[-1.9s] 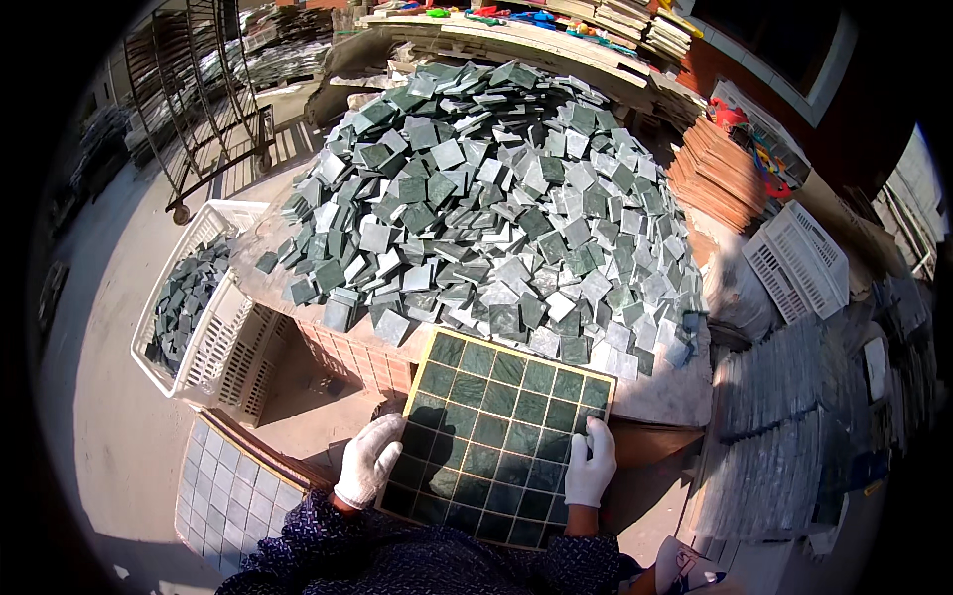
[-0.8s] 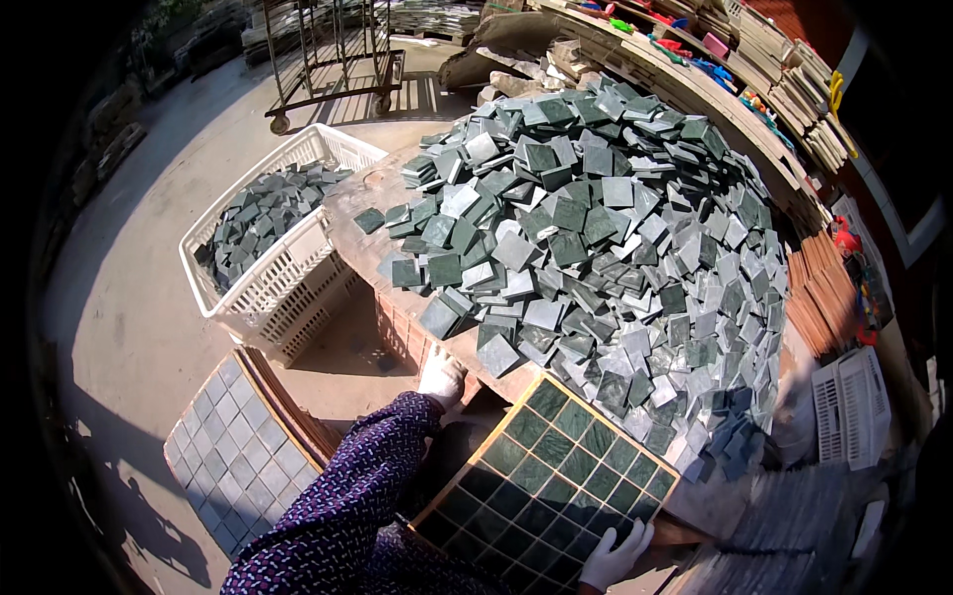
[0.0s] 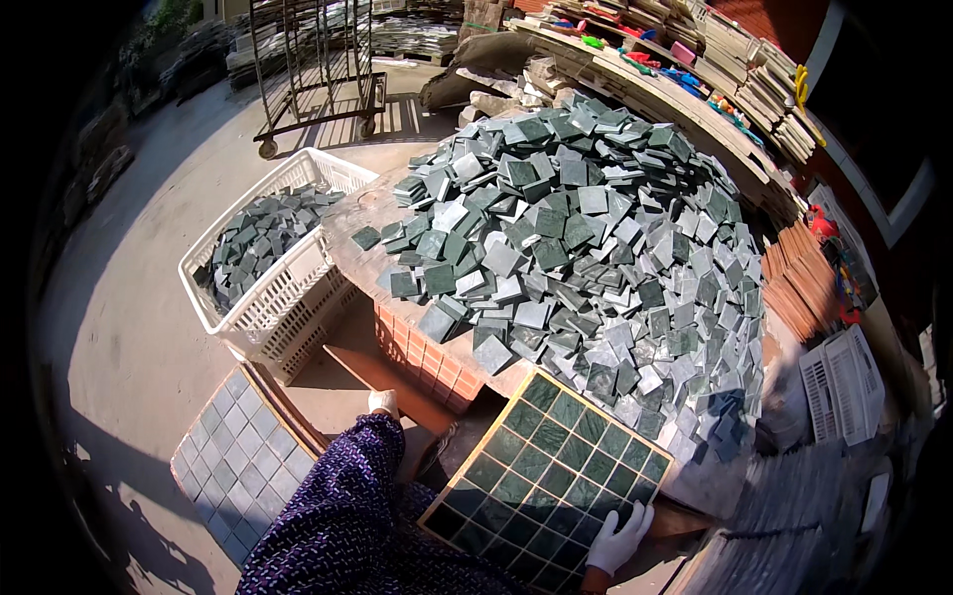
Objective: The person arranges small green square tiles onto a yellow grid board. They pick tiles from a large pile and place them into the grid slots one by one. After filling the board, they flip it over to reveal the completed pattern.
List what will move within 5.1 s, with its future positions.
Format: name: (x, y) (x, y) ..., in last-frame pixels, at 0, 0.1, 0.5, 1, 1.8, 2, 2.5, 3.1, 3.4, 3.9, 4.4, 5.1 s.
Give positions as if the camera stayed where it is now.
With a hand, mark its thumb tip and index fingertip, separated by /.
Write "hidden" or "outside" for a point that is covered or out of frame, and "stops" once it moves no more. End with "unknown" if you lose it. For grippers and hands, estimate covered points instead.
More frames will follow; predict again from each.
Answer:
yellow grid board: (548, 483) (542, 482) (546, 489) (633, 512) (633, 512) (633, 512) hidden hidden hidden (703, 348) (547, 511) (566, 493)
brown square backing board: (390, 387) (374, 384) (286, 405) (504, 414) (548, 492) (550, 490) (547, 491) (550, 488) (544, 484) (635, 435) outside hidden
left hand: (381, 399)/(370, 392) (373, 404)/(367, 395) (226, 415)/(238, 404) (366, 471)/(392, 443) (449, 497)/(423, 496) (449, 497)/(421, 492) (460, 470)/(447, 443) (482, 439)/(487, 425) (499, 438)/(494, 439) (512, 416)/(517, 376) (458, 465)/(487, 456) (493, 453)/(495, 418)
right hand: (607, 514)/(632, 502) (609, 511)/(633, 500) (579, 521)/(582, 506) (586, 540)/(570, 513) (574, 578)/(580, 572) (575, 568)/(579, 577) (574, 565)/(581, 583) (616, 529)/(623, 517) (607, 516)/(606, 513) (690, 511)/(700, 491) (616, 536)/(623, 526) (635, 470)/(680, 450)

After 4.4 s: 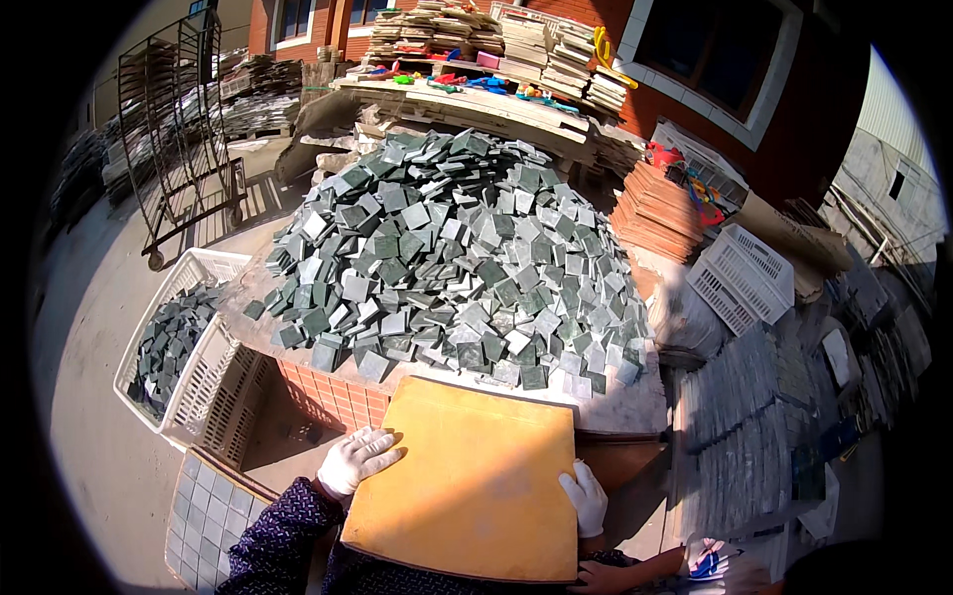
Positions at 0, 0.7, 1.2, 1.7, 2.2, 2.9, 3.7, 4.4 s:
yellow grid board: (469, 476) (476, 453) (473, 456) (473, 448) (506, 313) (528, 266) stops
brown square backing board: (462, 577) hidden hidden hidden (475, 462) (475, 462) (476, 469) (470, 470)
left hand: (380, 464)/(398, 447) (407, 447)/(398, 419) (388, 498)/(375, 459) (345, 491)/(352, 450) (411, 327)/(398, 304) (464, 292)/(446, 284) (459, 396)/(453, 386) (458, 395)/(453, 384)
right hand: (558, 483)/(558, 470) (536, 416)/(569, 384) (522, 530)/(551, 500) (566, 515)/(556, 496) (568, 368)/(598, 353) (553, 353)/(577, 327) (518, 398)/(524, 399) (510, 386)/(513, 387)

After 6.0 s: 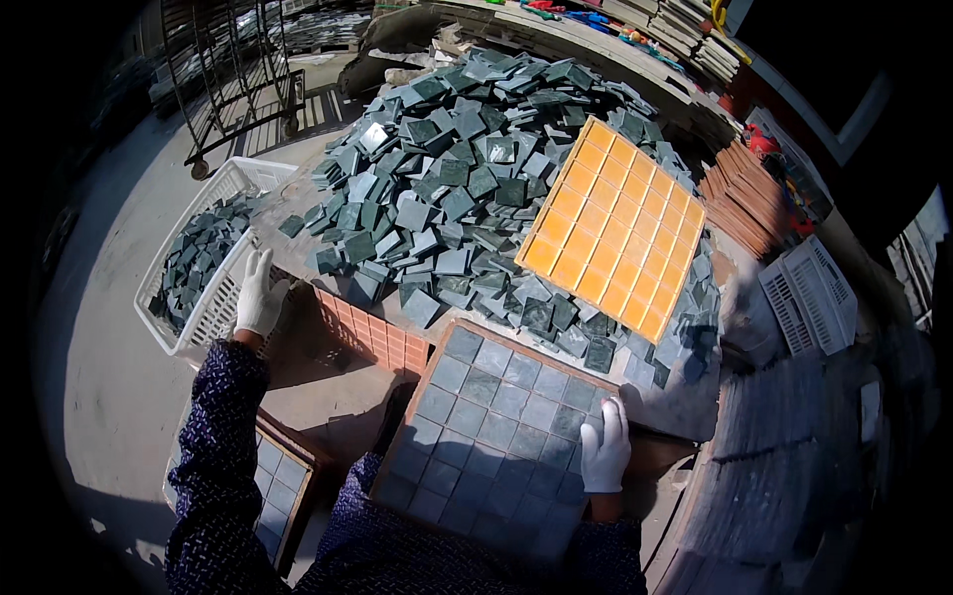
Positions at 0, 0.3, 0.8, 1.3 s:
left hand: (283, 284)/(272, 257) (352, 326)/(343, 303) (436, 430)/(427, 380) (417, 512)/(431, 471)
right hand: (574, 424)/(599, 400) (510, 401)/(555, 374) (536, 439)/(571, 401) (527, 552)/(532, 531)

